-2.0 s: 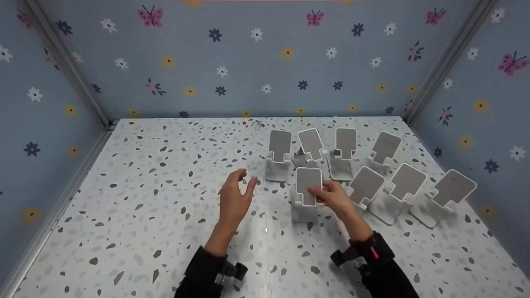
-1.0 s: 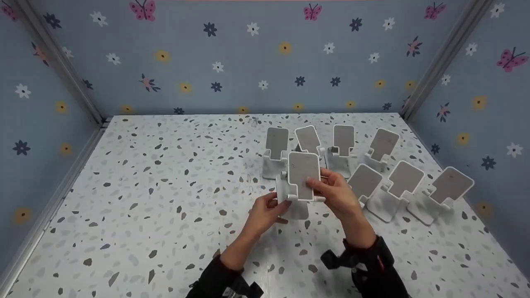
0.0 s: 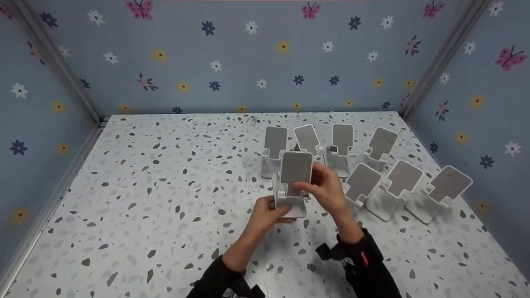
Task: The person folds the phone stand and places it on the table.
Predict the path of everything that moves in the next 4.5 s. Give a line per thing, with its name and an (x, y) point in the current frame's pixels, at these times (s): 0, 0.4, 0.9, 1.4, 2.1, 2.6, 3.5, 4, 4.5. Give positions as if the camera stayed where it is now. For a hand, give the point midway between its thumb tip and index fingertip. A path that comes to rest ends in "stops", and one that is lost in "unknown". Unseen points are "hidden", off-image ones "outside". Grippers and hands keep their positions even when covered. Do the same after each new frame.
white folding phone stand: (292, 183) (292, 183) (294, 187) (291, 187) (281, 188) (283, 186) (286, 188) (284, 188) (276, 185)
left hand: (284, 198) (286, 198) (288, 201) (285, 199) (276, 193) (275, 191) (270, 188) (272, 195) (261, 190)
right hand: (291, 174) (293, 172) (295, 168) (295, 161) (285, 185) (295, 180) (290, 184) (288, 188) (282, 184)

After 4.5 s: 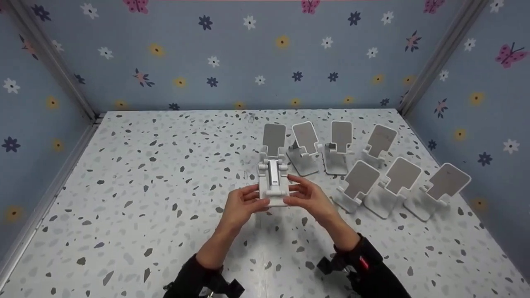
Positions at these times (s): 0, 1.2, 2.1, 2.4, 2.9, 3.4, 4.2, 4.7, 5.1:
white folding phone stand: (274, 183) (244, 160) stops
white folding phone stand: (273, 145) hidden (275, 154) (284, 160) (288, 162) (291, 166) (297, 170) (294, 168) (292, 167)
left hand: (259, 188) (231, 164) (229, 165) (251, 167) (271, 181) (271, 183) (278, 186) stops

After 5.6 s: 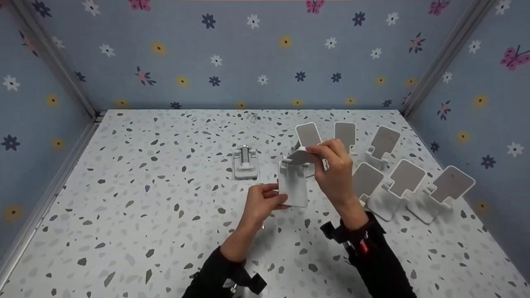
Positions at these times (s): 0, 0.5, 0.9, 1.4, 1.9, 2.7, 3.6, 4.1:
white folding phone stand: (295, 171) (292, 178) (288, 176) (292, 176) (291, 176) (290, 175) (267, 168) (231, 166)
white folding phone stand: (309, 137) (309, 137) (309, 137) (309, 137) (309, 137) (309, 137) (309, 137) (310, 149)
left hand: (278, 187) (277, 186) (274, 182) (275, 183) (274, 180) (278, 181) (250, 176) (216, 172)
right hand: (302, 147) (293, 165) (284, 182) (300, 167) (295, 168) (292, 171) (294, 152) (307, 125)

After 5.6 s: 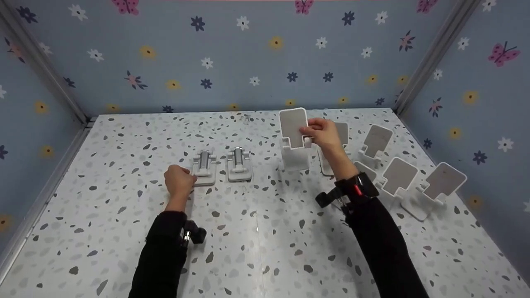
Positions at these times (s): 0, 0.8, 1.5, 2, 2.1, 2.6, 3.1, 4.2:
white folding phone stand: (294, 138) (293, 156) (290, 170) (285, 175) (285, 175) (284, 175) (285, 174) (287, 179)
left hand: (186, 171) (257, 172) (274, 190) (272, 192) (272, 193) (271, 194) (273, 195) (276, 199)
right hand: (295, 124) (299, 141) (294, 158) (288, 170) (288, 170) (285, 170) (284, 163) (293, 147)

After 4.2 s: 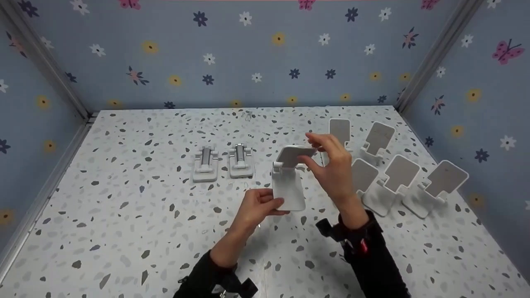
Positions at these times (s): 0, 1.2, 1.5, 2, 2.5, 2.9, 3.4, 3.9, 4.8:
white folding phone stand: (290, 175) (279, 180) (277, 178) (280, 177) (281, 176) (280, 175) (282, 173) (280, 173) (226, 166)
left hand: (278, 195) (268, 188) (265, 185) (267, 184) (267, 183) (266, 181) (262, 174) (264, 179) (208, 173)
right hand: (296, 143) (282, 174) (278, 184) (288, 168) (288, 164) (280, 176) (282, 173) (279, 176) (349, 159)

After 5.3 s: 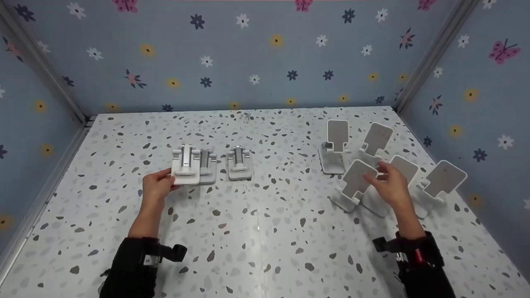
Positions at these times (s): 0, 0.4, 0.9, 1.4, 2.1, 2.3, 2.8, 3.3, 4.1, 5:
white folding phone stand: (186, 166) (173, 168) stops
white folding phone stand: (354, 185) (354, 186) (351, 184) (338, 176) (309, 185) (303, 189) (295, 189) stops
left hand: (167, 170) (153, 173) (149, 173) (146, 174) (255, 178) (270, 184) (277, 193) (272, 189) (275, 188) (277, 191)
right hand: (366, 165) (366, 169) (363, 168) (351, 159) (318, 156) (311, 160) (302, 159) (284, 179) (286, 170) (297, 162)

